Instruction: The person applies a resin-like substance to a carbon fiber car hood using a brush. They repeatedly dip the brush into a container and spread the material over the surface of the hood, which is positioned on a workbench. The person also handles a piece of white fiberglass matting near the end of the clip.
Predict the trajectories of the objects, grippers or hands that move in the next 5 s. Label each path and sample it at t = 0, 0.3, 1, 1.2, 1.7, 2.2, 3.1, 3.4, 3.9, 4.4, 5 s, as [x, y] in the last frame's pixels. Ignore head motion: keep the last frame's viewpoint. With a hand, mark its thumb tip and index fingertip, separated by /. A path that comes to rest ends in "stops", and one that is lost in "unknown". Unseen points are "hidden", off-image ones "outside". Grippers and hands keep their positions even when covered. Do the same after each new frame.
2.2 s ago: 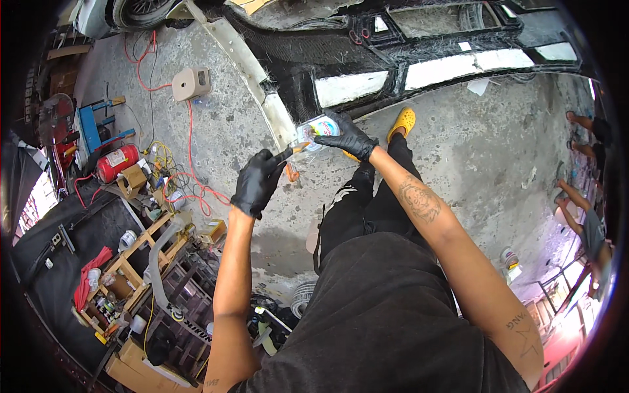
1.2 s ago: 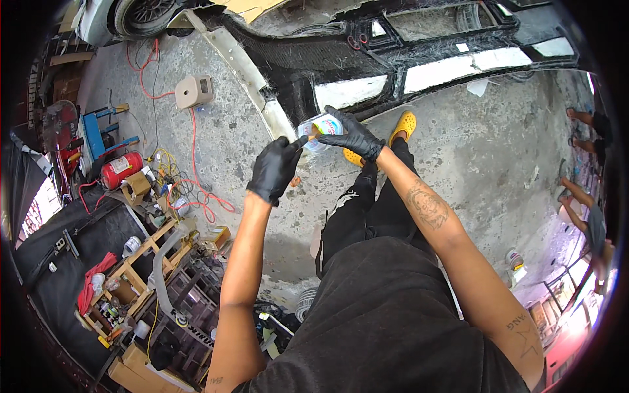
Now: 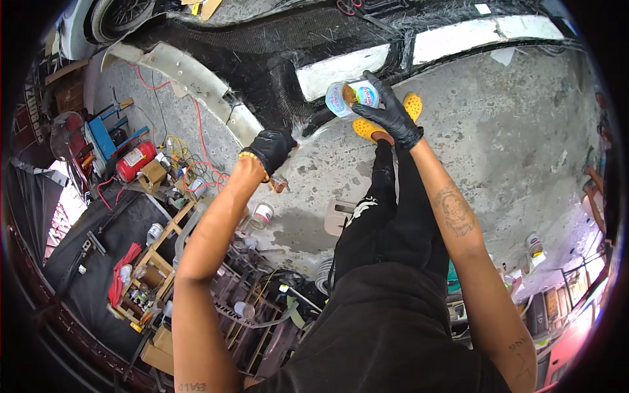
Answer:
clear plastic resin cup with blue label: [352, 97] [367, 97] [372, 100] [367, 101] [355, 107] [342, 117] [300, 130] [316, 119] [319, 105] [328, 101] [357, 92]
wooden-handled paintbrush: [294, 144] [290, 148] [296, 141] [292, 145] [283, 156] [272, 168] [286, 140] [275, 154] [280, 157] [286, 138] [288, 145]
left hand: [290, 145]/[296, 140] [290, 149]/[284, 147] [288, 133]/[294, 134] [280, 138]/[282, 136] [273, 151]/[280, 151] [258, 178]/[275, 170] [282, 150]/[292, 139] [261, 171]/[267, 155] [262, 176]/[272, 160] [277, 134]/[279, 131] [296, 125]/[292, 121]
right hand: [355, 109]/[365, 76] [372, 108]/[379, 78] [377, 115]/[386, 83] [372, 116]/[383, 84] [357, 123]/[374, 89] [343, 131]/[362, 93] [298, 149]/[314, 105] [316, 132]/[330, 98] [323, 115]/[329, 83] [332, 112]/[337, 82] [361, 103]/[368, 77]

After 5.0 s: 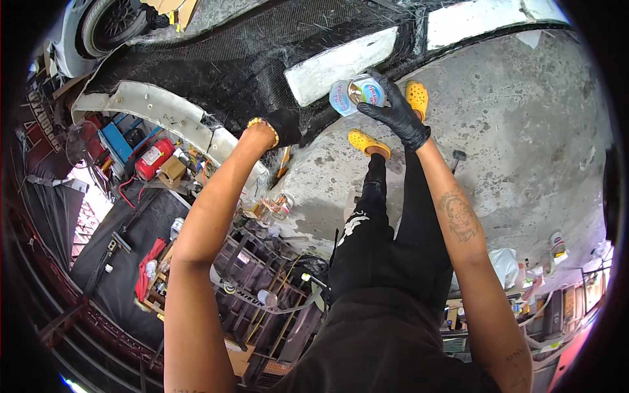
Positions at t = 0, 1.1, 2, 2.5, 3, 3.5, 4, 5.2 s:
clear plastic resin cup with blue label: [356, 94] [337, 96] [334, 101] [305, 118] [305, 114] [350, 102] [358, 108] [361, 108]
wooden-handled paintbrush: [285, 157] [262, 188] [254, 189] [267, 158] [258, 127] [278, 155] [279, 140] [274, 159]
left hand: [292, 135]/[288, 129] [256, 202]/[253, 190] [240, 200]/[241, 192] [254, 176]/[256, 155] [237, 128]/[239, 122] [288, 138]/[282, 132] [286, 123]/[280, 119] [281, 137]/[279, 136]
right hand: [360, 108]/[369, 73] [343, 110]/[349, 67] [338, 116]/[343, 69] [311, 135]/[311, 84] [306, 130]/[315, 86] [348, 118]/[369, 81] [357, 125]/[372, 89] [362, 126]/[380, 90]

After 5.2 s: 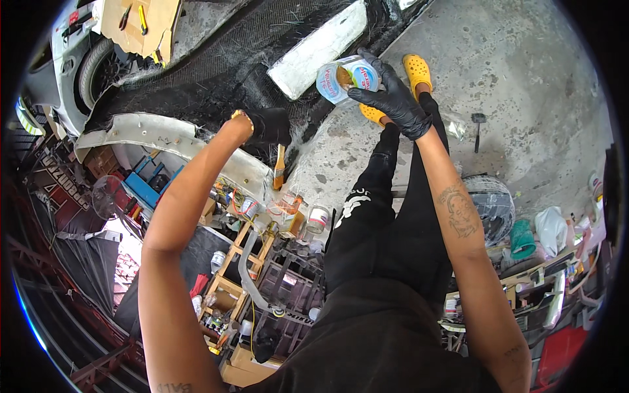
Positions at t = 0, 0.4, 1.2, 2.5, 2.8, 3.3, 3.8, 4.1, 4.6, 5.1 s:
clear plastic resin cup with blue label: [347, 79] [347, 82] [346, 76] [315, 93] [303, 109] [312, 105] [363, 77] [375, 79] [361, 80] [364, 70]
wooden-handled paintbrush: [280, 162] [284, 161] [300, 142] [269, 120] [294, 120] [299, 126] [302, 131] [285, 150] [285, 129] [283, 151]
left hand: [281, 138]/[280, 137] [288, 135]/[284, 135] [304, 120]/[299, 120] [255, 126]/[260, 119] [288, 128]/[296, 116] [274, 155]/[280, 148] [293, 128]/[297, 126] [275, 140]/[280, 136] [285, 106]/[279, 105] [284, 128]/[277, 127]
right hand: [352, 96]/[361, 56] [351, 98]/[359, 57] [352, 93]/[359, 54] [319, 104]/[321, 67] [307, 124]/[301, 85] [314, 119]/[316, 79] [370, 91]/[382, 57] [383, 93]/[395, 59] [370, 93]/[380, 60] [375, 82]/[380, 50]

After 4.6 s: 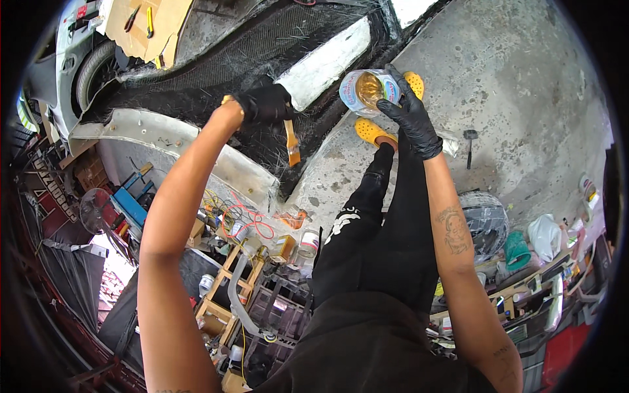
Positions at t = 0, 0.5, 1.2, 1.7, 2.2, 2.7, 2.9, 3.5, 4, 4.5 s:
clear plastic resin cup with blue label: [370, 91] [373, 82] [375, 69] [375, 62] [378, 56] [395, 62] [396, 73] [373, 83] [431, 26] outside
wooden-handled paintbrush: [291, 140] [287, 163] [310, 148] [313, 143] [288, 144] [322, 129] [310, 150] [296, 141] [364, 70] [352, 96]
left hand: [293, 116]/[285, 116] [290, 139]/[282, 138] [313, 127]/[308, 126] [316, 122]/[311, 121] [283, 130]/[280, 129] [316, 125]/[322, 126] [295, 147]/[304, 147] [280, 135]/[289, 135] [357, 73]/[359, 70] [343, 97]/[341, 98]
right hand: [379, 103]/[387, 73] [384, 93]/[387, 64] [386, 77]/[388, 50] [387, 71]/[387, 45] [389, 63]/[388, 36] [407, 71]/[407, 39] [408, 83]/[410, 52] [388, 94]/[389, 59] [450, 32]/[447, 11] outside

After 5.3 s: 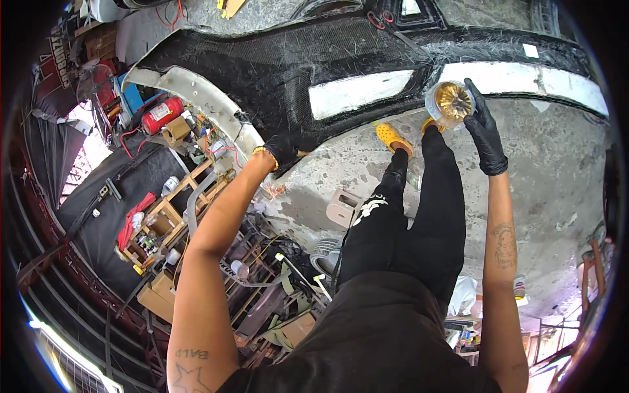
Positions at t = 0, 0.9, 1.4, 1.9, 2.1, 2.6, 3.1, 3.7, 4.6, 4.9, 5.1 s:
clear plastic resin cup with blue label: [450, 102] [354, 133] [306, 148] [322, 136] [323, 135] [322, 139] [307, 146] [328, 122] [346, 115] [352, 112] [353, 112]
wooden-handled paintbrush: [301, 153] [270, 168] [277, 171] [271, 181] [268, 185] [258, 196] [292, 162] [292, 168] [288, 163] [309, 164] [298, 162]
left hand: [293, 149]/[295, 147] [250, 181]/[254, 169] [266, 182]/[271, 173] [261, 185]/[268, 178] [277, 177]/[281, 171] [242, 205]/[251, 196] [285, 175]/[289, 166] [280, 180]/[286, 170] [279, 179]/[282, 169] [308, 174]/[305, 173] [298, 169]/[297, 170]
right hand: [463, 117]/[467, 82] [361, 146]/[367, 106] [306, 162]/[316, 126] [323, 148]/[336, 117] [323, 146]/[337, 115] [323, 150]/[335, 118] [313, 161]/[316, 121] [330, 135]/[333, 100] unknown

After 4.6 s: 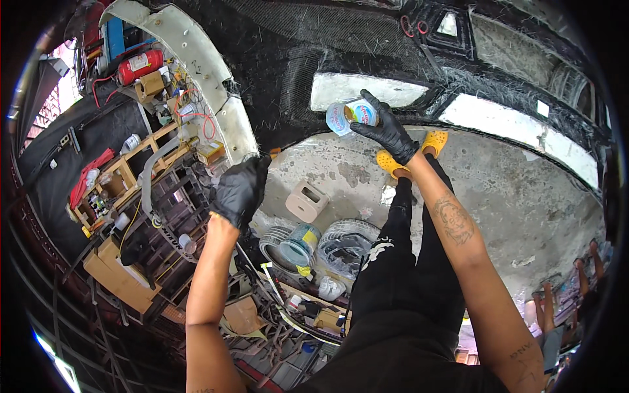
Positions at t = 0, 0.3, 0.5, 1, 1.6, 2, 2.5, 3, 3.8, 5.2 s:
clear plastic resin cup with blue label: [351, 115] [359, 114] [359, 114] [370, 110] [392, 113] [394, 122] [390, 125] [394, 125] [395, 125] [421, 128]
wooden-handled paintbrush: [272, 153] [295, 159] [282, 153] [295, 134] hidden hidden hidden [297, 141] hidden [279, 151]
left hand: [259, 170]/[264, 159] [292, 171]/[288, 168] [280, 162]/[280, 163] [293, 124]/[290, 123] [269, 145]/[268, 140] [294, 129]/[292, 124] [287, 149]/[286, 142] [323, 115]/[316, 114] [334, 117]/[329, 116] [283, 150]/[284, 144]

